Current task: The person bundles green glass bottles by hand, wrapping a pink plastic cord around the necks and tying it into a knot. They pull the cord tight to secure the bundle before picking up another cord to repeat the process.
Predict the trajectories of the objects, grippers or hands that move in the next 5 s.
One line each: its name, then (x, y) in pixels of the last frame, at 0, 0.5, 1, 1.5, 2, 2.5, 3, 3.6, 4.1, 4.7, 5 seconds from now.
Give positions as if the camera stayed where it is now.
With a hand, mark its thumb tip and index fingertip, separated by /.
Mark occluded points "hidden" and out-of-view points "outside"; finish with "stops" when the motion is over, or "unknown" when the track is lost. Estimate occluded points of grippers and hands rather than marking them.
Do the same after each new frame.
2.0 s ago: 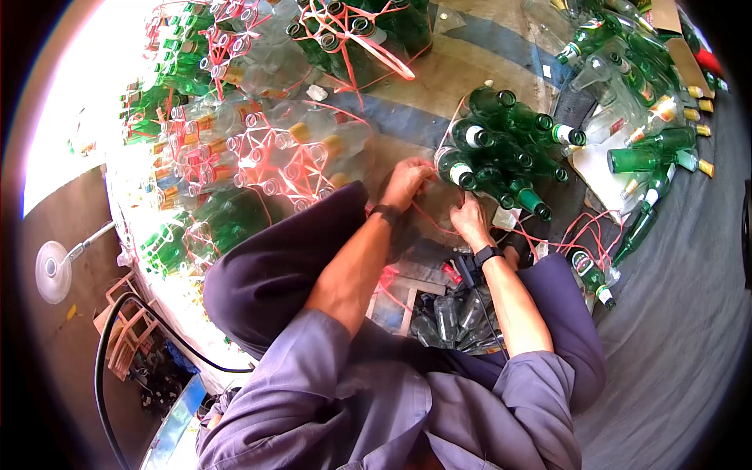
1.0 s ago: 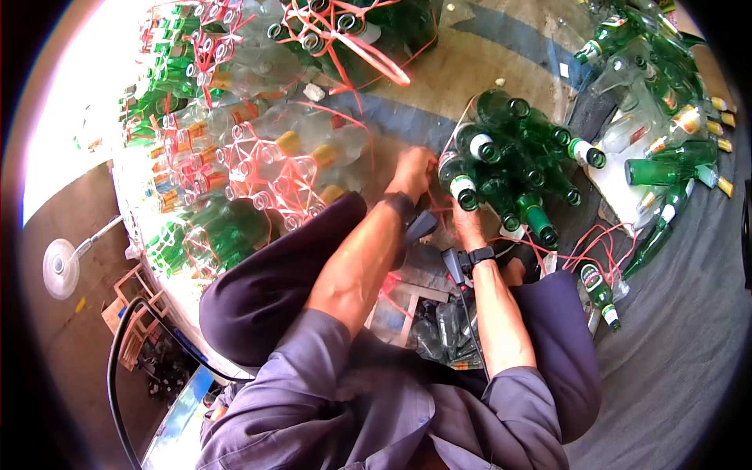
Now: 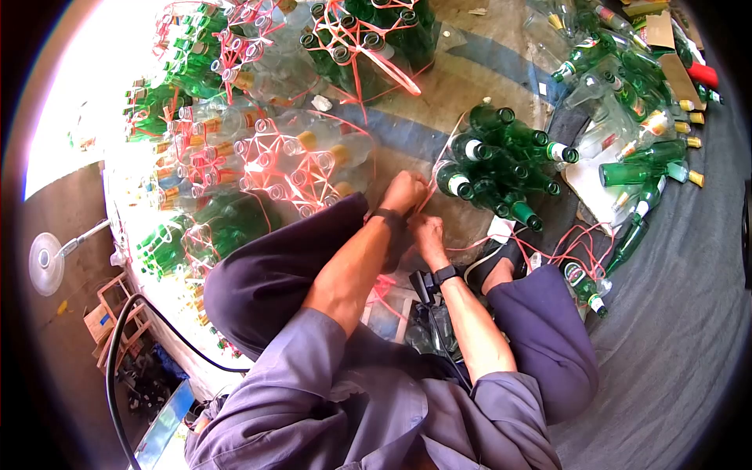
pink plastic cord: (425, 204) (421, 209) (423, 199) (426, 193) (430, 190) (430, 192) (430, 192) (429, 190) stops
right hand: (413, 218)/(411, 221) (406, 216)/(407, 218) (424, 198)/(419, 202) (430, 188)/(428, 189) (431, 183)/(426, 186) (434, 181)/(429, 186) (434, 183)/(428, 187) (433, 184)/(427, 187) (429, 182)/(423, 187) stops

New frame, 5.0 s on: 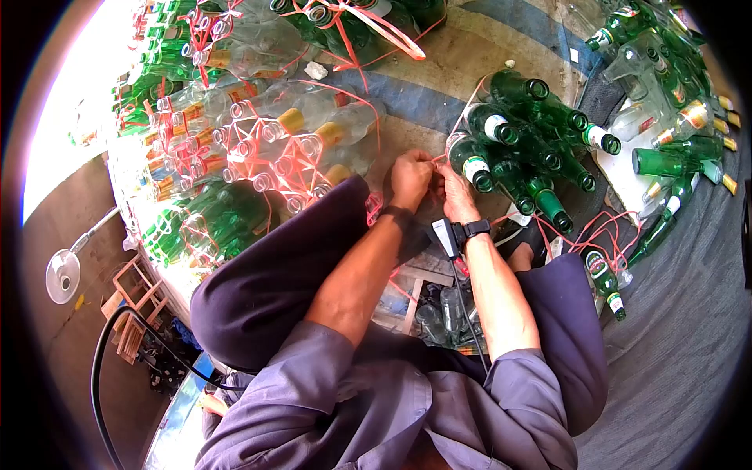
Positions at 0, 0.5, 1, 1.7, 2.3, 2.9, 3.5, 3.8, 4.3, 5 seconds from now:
pink plastic cord: (437, 163) (437, 162) (440, 165) (442, 168) (441, 175) stops
left hand: (432, 161)/(432, 160) (434, 160)/(432, 157) (439, 160)/(442, 163) (437, 154)/(436, 160) (436, 141)/(435, 149) (433, 144)/(435, 150) (444, 158)/(444, 154) (444, 151)/(444, 149) (440, 141)/(441, 142) (433, 145)/(439, 147)
right hand: (440, 156)/(434, 163) (440, 160)/(438, 161) (439, 163)/(436, 164) (440, 173)/(436, 167) (439, 182)/(437, 193) (437, 187)/(435, 195) (435, 186)/(434, 196) (435, 185)/(433, 196) (435, 185)/(433, 192) (430, 190)/(426, 197)

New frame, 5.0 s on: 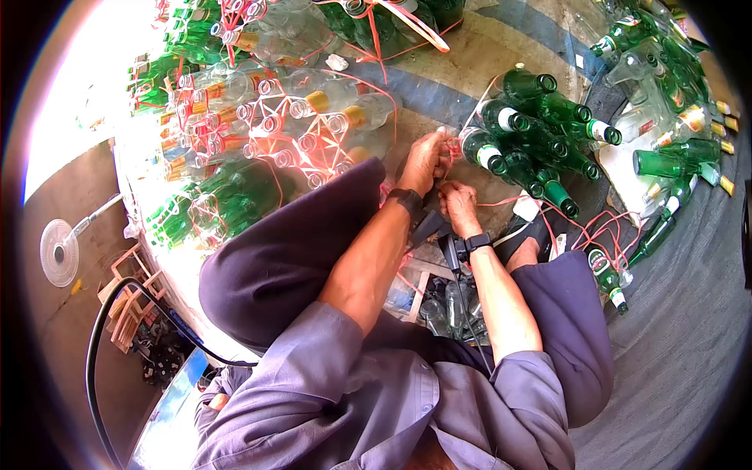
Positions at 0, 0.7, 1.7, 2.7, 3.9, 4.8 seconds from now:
pink plastic cord: (449, 168) (453, 178) (450, 192) (438, 194) (454, 165) (454, 162)
left hand: (448, 136)/(453, 139) (445, 160)/(451, 160) (441, 209)/(438, 209) (460, 168)/(462, 170) (462, 168)/(464, 174) (458, 117)/(457, 115)
right hand: (442, 181)/(438, 187) (450, 186)/(444, 194) (445, 194)/(437, 194) (436, 199)/(427, 201) (462, 162)/(457, 162) (444, 186)/(450, 170)

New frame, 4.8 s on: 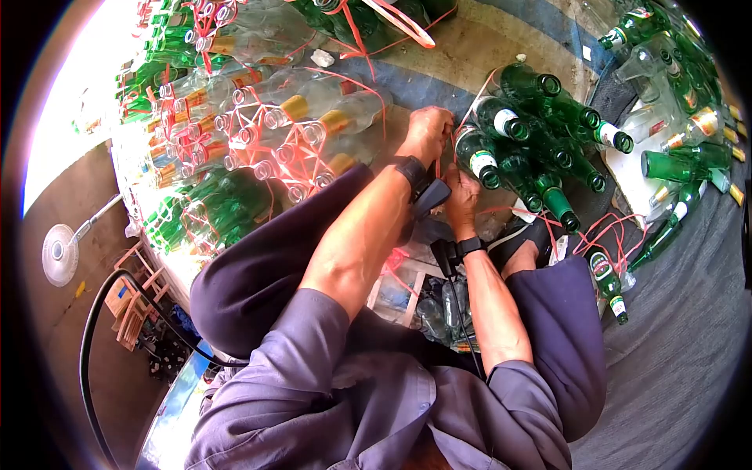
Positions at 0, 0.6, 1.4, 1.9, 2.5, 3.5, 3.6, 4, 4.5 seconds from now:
pink plastic cord: (449, 162) (448, 176) (432, 197) (436, 170) (442, 173) (431, 187) (432, 187) (435, 189) (448, 152)
left hand: (452, 114)/(451, 113) (441, 115)/(440, 112) (443, 145)/(442, 144) (449, 149)/(448, 153) (451, 150)/(446, 157) (445, 146)/(439, 144) stops
right hand: (439, 186)/(445, 169) (464, 170)/(467, 171) (444, 167)/(435, 181) (432, 162)/(421, 176) (451, 166)/(448, 160) (454, 148)/(446, 157) (452, 148)/(444, 160) (446, 146)/(445, 147) (454, 145)/(440, 146)

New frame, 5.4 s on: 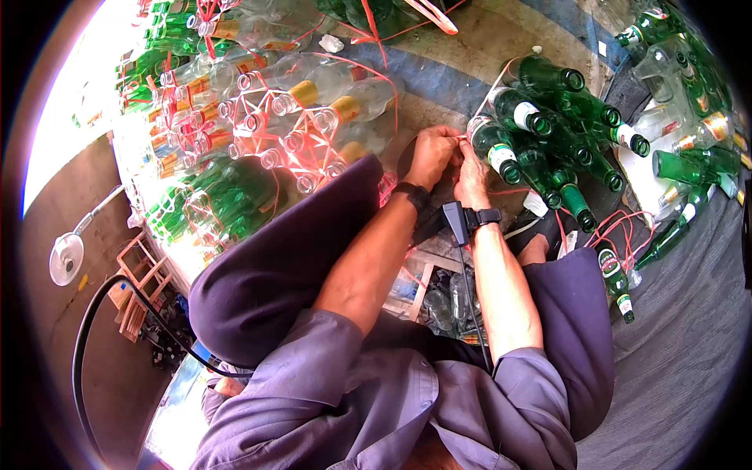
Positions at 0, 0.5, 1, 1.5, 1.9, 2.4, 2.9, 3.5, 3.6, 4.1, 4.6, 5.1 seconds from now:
pink plastic cord: (461, 140) (463, 139) (462, 139) (463, 141) (463, 140) (463, 140) (463, 148) (469, 161) (471, 160) (473, 166) (473, 186) (469, 217)
left hand: (460, 135)/(463, 135) (459, 136)/(464, 135) (460, 136)/(460, 131) (459, 139)/(459, 136) (459, 139)/(461, 137) (460, 136)/(458, 137) (464, 134)/(462, 138) (465, 116)/(464, 120) (465, 116)/(465, 119) (452, 105)/(452, 106) outside unknown
right hand: (462, 136)/(457, 137) (462, 139)/(456, 136) (464, 138)/(457, 139) (464, 136)/(462, 136) (466, 138)/(463, 139) (463, 142)/(459, 142) (463, 148)/(460, 151) (475, 166)/(473, 175) (467, 171)/(475, 176) (480, 178)/(476, 185) (476, 206)/(475, 208) (475, 240)/(476, 238)

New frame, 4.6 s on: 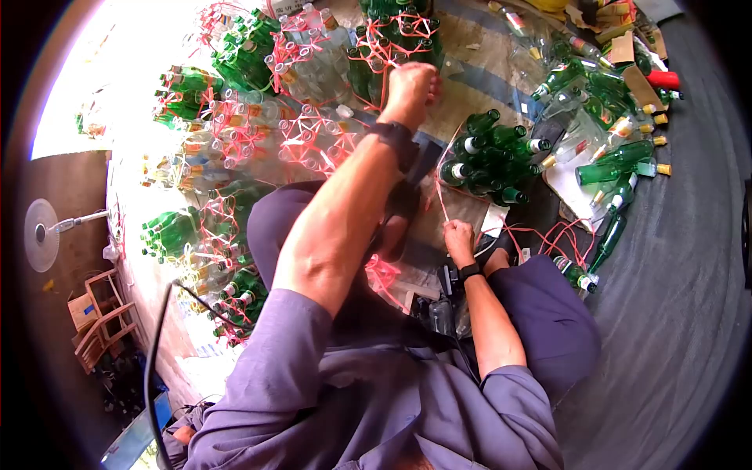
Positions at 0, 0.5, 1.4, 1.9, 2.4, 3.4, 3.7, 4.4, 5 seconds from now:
pink plastic cord: (443, 206) (443, 217) (483, 206) (478, 181) (457, 190) (459, 200) (451, 206) (437, 214) (423, 211)
left hand: (435, 66)/(435, 67) (356, 20)/(376, 27) (472, 216)/(471, 206) (465, 148)/(452, 155) (471, 168)/(485, 159) (476, 165)/(461, 154) (477, 163)/(469, 157) (472, 178)/(463, 162) (476, 177)/(458, 165)
right hand: (447, 218)/(445, 223) (450, 232)/(450, 236) (493, 204)/(488, 218) (484, 194)/(480, 205) (455, 187)/(453, 196) (453, 224)/(457, 224) (449, 224)/(447, 229) (410, 248)/(414, 248) (394, 245)/(396, 247)

